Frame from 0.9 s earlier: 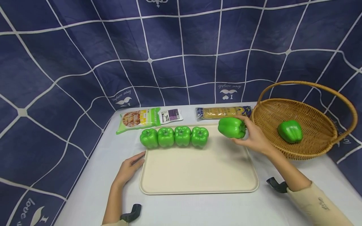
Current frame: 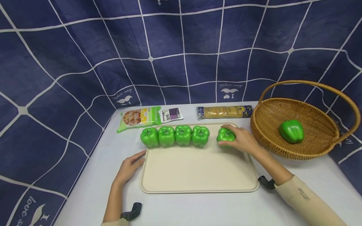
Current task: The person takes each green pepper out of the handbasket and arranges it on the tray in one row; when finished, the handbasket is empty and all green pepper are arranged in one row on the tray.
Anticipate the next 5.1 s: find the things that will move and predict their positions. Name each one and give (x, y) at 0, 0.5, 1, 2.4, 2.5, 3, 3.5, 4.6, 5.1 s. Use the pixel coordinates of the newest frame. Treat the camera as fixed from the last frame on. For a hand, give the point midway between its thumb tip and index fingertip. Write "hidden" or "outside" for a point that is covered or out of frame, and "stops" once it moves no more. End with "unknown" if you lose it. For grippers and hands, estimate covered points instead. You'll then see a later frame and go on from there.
green bell pepper: (226, 136) (226, 137) (221, 137) stops
right hand: (220, 135) (222, 137) (219, 136) (217, 135) (219, 134) (241, 128) (259, 124) (288, 117) (285, 121)

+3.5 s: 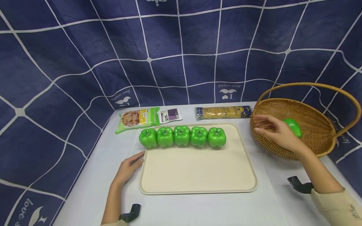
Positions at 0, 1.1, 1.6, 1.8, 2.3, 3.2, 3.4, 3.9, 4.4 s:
green bell pepper: (291, 129) (288, 130) (288, 130) (287, 130) (284, 127) (276, 123) (266, 126) (242, 136) (235, 138)
right hand: (256, 124) (285, 117) (282, 121) (283, 122) (282, 121) (276, 125) (266, 128) (242, 136) (234, 137)

